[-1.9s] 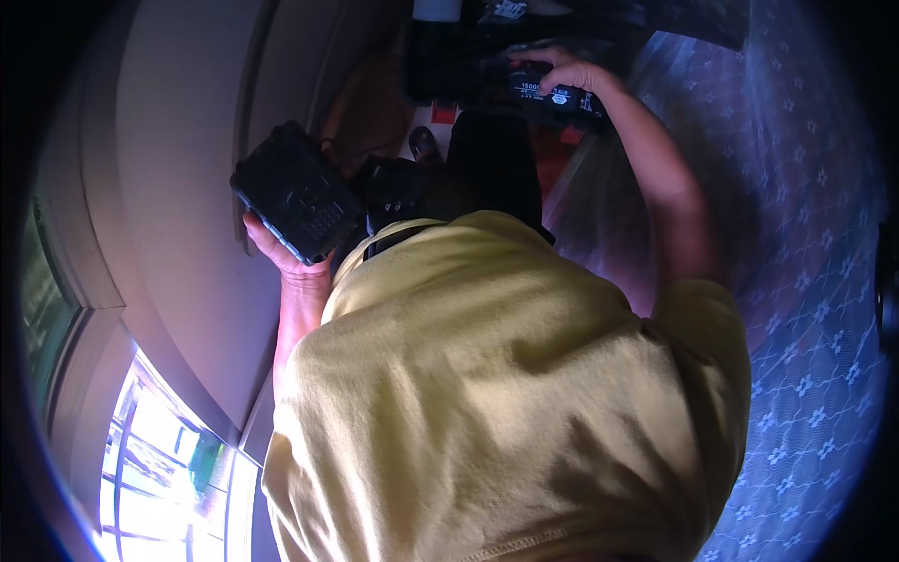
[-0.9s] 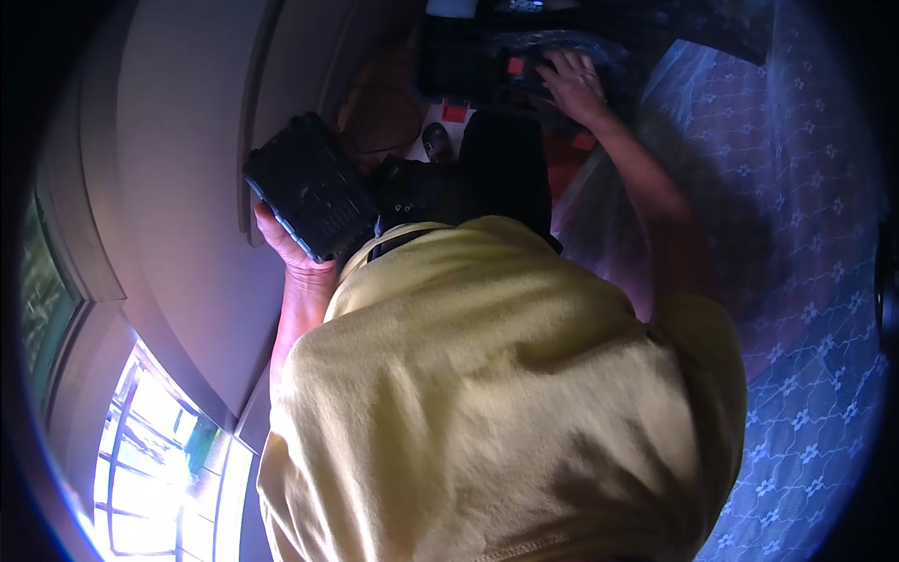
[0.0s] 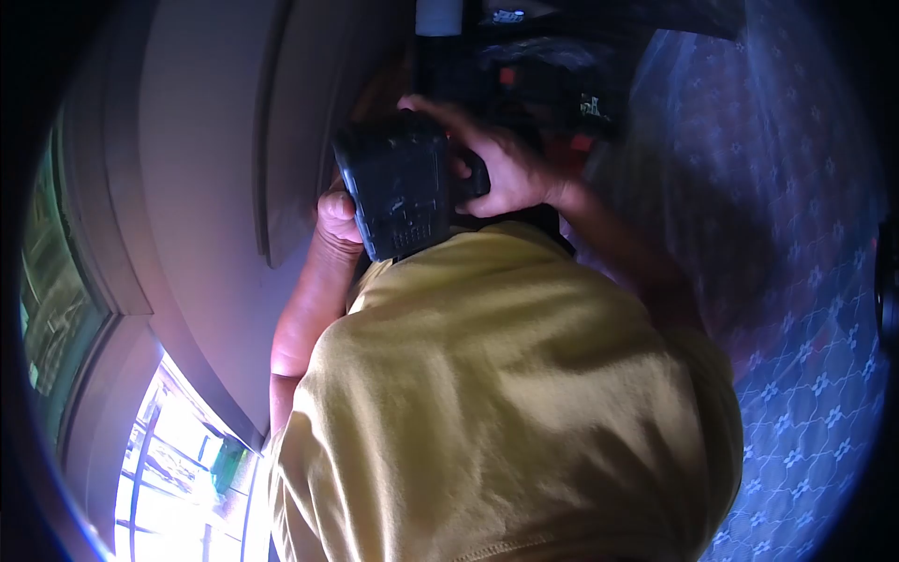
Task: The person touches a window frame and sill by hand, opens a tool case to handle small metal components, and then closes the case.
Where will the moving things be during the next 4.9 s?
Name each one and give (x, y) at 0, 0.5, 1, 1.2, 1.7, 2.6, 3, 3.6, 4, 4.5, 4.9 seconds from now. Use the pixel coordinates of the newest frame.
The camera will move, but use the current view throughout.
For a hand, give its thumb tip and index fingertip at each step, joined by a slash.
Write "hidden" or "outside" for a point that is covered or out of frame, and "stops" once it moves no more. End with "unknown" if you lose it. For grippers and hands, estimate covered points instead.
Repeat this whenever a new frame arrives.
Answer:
black battery pack with red button: (398, 183) (459, 100) (476, 73) (477, 75) (474, 67) (456, 74) (464, 78) (471, 79) (473, 70) (475, 82) (481, 73)
black charger with bundled cord: (473, 174) (647, 171) (661, 175) (653, 163) (634, 151) (611, 154) (600, 157) (608, 153) (610, 150) stops
left hand: (341, 211)/(412, 137) (464, 128)/(456, 71) (468, 87)/(482, 46) (479, 80)/(479, 50) (471, 60)/(451, 48) (422, 65)/(430, 48) (443, 83)/(448, 49) (448, 83)/(462, 67) (457, 71)/(455, 45) (463, 85)/(467, 51) (467, 72)/(476, 40)
right hand: (451, 189)/(427, 104) (624, 183)/(625, 141) (640, 176)/(650, 142) (634, 164)/(642, 133) (612, 153)/(621, 123) (590, 157)/(598, 129) (579, 164)/(588, 135) (587, 159)/(597, 134) (589, 154)/(600, 130) (590, 156)/(602, 133) (597, 153)/(609, 133)

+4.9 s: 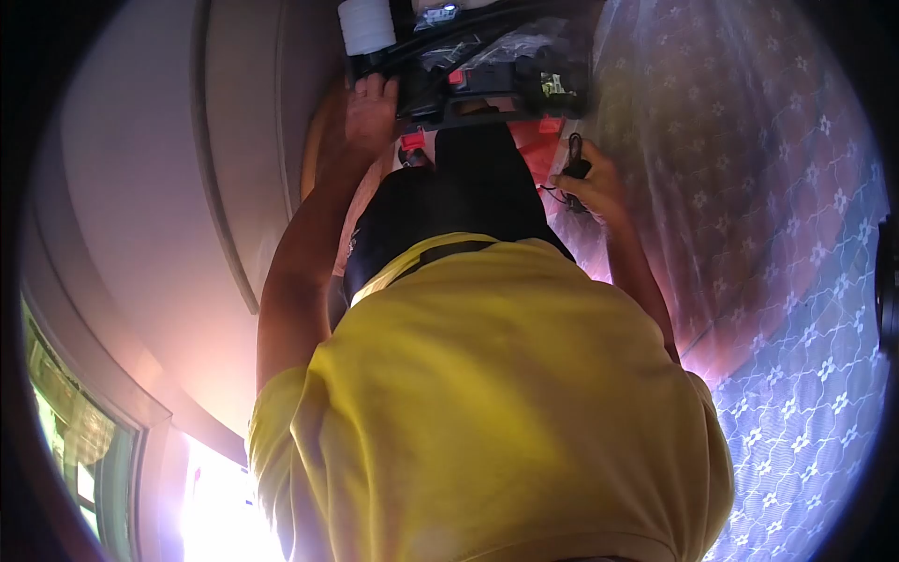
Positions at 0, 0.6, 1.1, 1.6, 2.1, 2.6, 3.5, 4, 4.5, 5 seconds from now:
black charger with bundled cord: (575, 170) (565, 170) (559, 165) (575, 146) (587, 133) (617, 92) (563, 68) (550, 55) (537, 83) (537, 83)
bundle of black tubes: (449, 37) (449, 37) (449, 37) (452, 25) (472, 18) (460, 8) (467, 12) (482, 6) (458, 10) (458, 10)
white plastic bottle: (367, 25) (367, 25) (367, 25) (367, 16) (374, 2) (365, 7) (385, 15) (394, 18) (367, 28) (367, 28)
left hand: (396, 115)/(396, 77) (383, 120)/(390, 84) (413, 116)/(404, 98) (356, 27)/(360, 14) (442, 18)/outside outside (428, 2)/outside (437, 4)/outside (368, 22)/outside (347, 134)/(326, 106)
right hand: (553, 184)/(564, 156) (545, 182)/(556, 154) (538, 179)/(549, 153) (553, 160)/(569, 131) (563, 144)/(578, 116) (595, 100)/(609, 69) (589, 73)/(615, 60) (564, 67)/(564, 57) (676, 11)/(685, 9) unknown

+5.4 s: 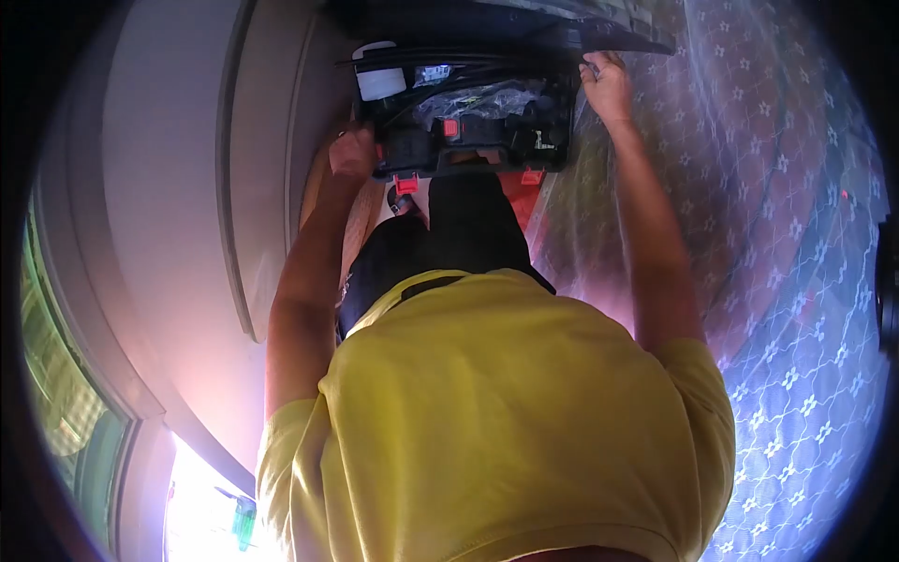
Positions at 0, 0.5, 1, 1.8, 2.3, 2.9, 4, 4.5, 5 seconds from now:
bundle of black tubes: (464, 65) (454, 58) (436, 65) (434, 65) (458, 54) (479, 51) (479, 50) (495, 47) (491, 51)
left hand: (373, 146)/(365, 132) (383, 121)/(377, 116) (359, 109)/(357, 99) (317, 60)/(325, 59) (349, 28)/(353, 27) (365, 46)/(371, 47) (360, 37)/(365, 37) (405, 69)/(389, 58) (397, 48)/(390, 42)
right hand: (580, 62)/(582, 54) (515, 38)/(507, 21) (495, 61)/(501, 30) (497, 66)/(496, 28) (517, 69)/(522, 34) (573, 45)/(597, 45) (641, 85)/(641, 77) (588, 61)/(590, 53) (588, 79)/(586, 82)

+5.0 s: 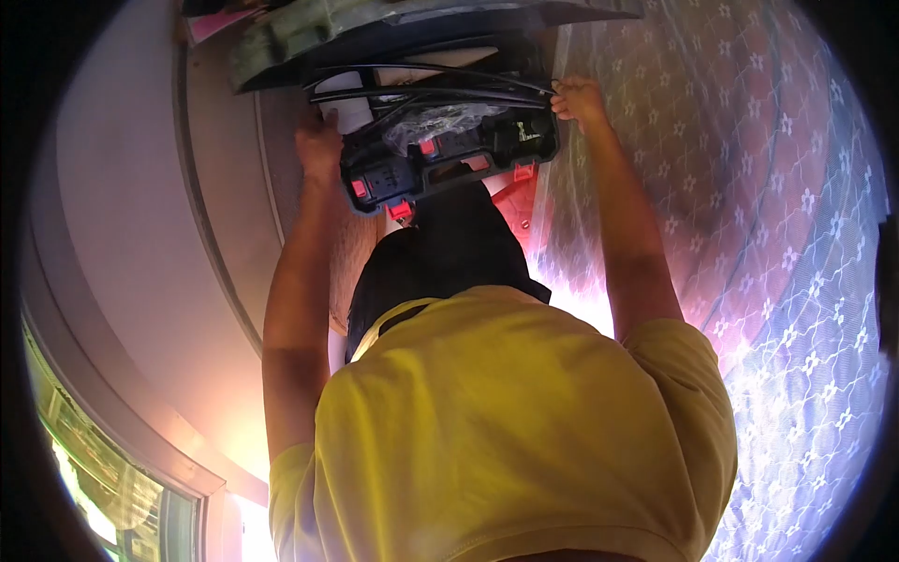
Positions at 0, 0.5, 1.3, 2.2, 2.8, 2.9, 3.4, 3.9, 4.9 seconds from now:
black tool case with red latches: (441, 119) (445, 126) (448, 134) (447, 137) (451, 139) (450, 140) (445, 143) (442, 145) (451, 147)
bundle of black tubes: (435, 91) (447, 102) (459, 124) (464, 138) (472, 140) (471, 140) (456, 141) (446, 139) (458, 140)
ring of small metal cylinders: hidden hidden hidden hidden hidden hidden (556, 145) (549, 141) (551, 123)
left hand: (337, 114)/(329, 108) (324, 115)/(320, 108) (332, 140)/(328, 134) (341, 150)/(340, 143) (345, 150)/(340, 142) (345, 151)/(340, 143) (342, 154)/(337, 146) (344, 155)/(335, 147) (352, 155)/(341, 146)
right hand: (554, 84)/(554, 86) (564, 90)/(561, 89) (578, 119)/(575, 131) (574, 143)/(574, 134) (568, 142)/(569, 133) (571, 140)/(567, 136) (562, 141)/(559, 144) (560, 138)/(555, 146) (549, 155)/(558, 135)

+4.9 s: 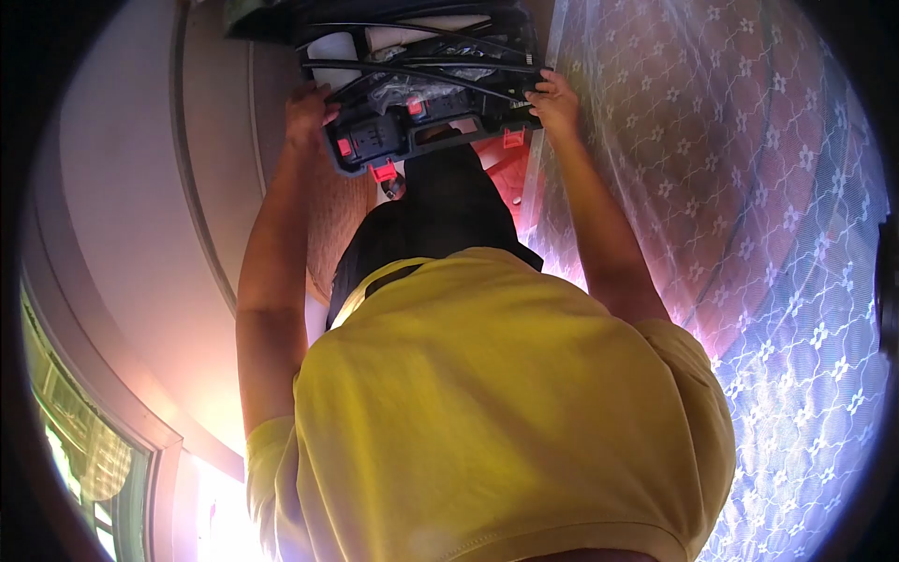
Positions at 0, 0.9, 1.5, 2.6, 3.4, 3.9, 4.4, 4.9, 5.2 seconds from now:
black tool case with red latches: (428, 87) (427, 86) (428, 91) (379, 66) stops
bundle of black tubes: (428, 65) (437, 64) (435, 70) (454, 57) (449, 79) (454, 76) (363, 59) stops
ring of small metal cylinders: (530, 60) (548, 45) (524, 69) (474, 88) (502, 76) (506, 91) (341, 184) (267, 416) (276, 477)
left hand: (326, 87)/(318, 84) (322, 84)/(318, 81) (321, 92)/(322, 93) (426, 63)/(440, 39) (423, 88)/(430, 70) (415, 104)/(422, 84) (340, 196)/(350, 175) (273, 425)/(280, 408) (270, 478)/(272, 466)
right hand: (528, 92)/(538, 73) (537, 63)/(558, 49) (515, 96)/(538, 64) (464, 102)/(484, 90) (513, 84)/(499, 73) (516, 97)/(492, 84) (358, 198)/(354, 184) (263, 421)/(254, 410) (275, 486)/(267, 477)

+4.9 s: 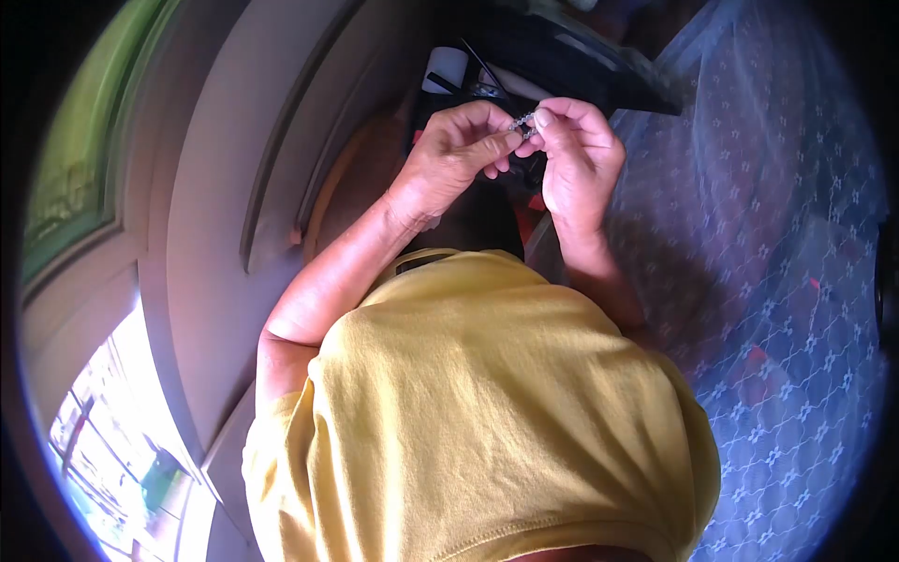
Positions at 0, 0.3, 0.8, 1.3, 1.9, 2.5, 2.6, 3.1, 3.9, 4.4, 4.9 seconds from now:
ring of small metal cylinders: (523, 124) (435, 198) (348, 308) (280, 370) (256, 410) (260, 414) (262, 415) (265, 403) (264, 423) (290, 442) (317, 433)
left hand: (517, 134)/(518, 136) (417, 201)/(427, 193) (348, 323)/(356, 310) (303, 376)/(293, 371) (258, 398)/(257, 402) (271, 403)/(267, 405) (278, 409)/(270, 411) (286, 411)/(276, 408) (269, 451)/(283, 429) (290, 470)/(307, 445) (326, 453)/(324, 431)
right hand: (542, 114)/(544, 104) (457, 189)/(458, 172) (353, 292)/(354, 282) (282, 375)/(270, 373) (261, 427)/(234, 403) (268, 427)/(234, 425) (270, 426)/(238, 423) (271, 417)/(251, 399) (277, 422)/(257, 410) (305, 435)/(279, 426) (324, 439)/(305, 414)

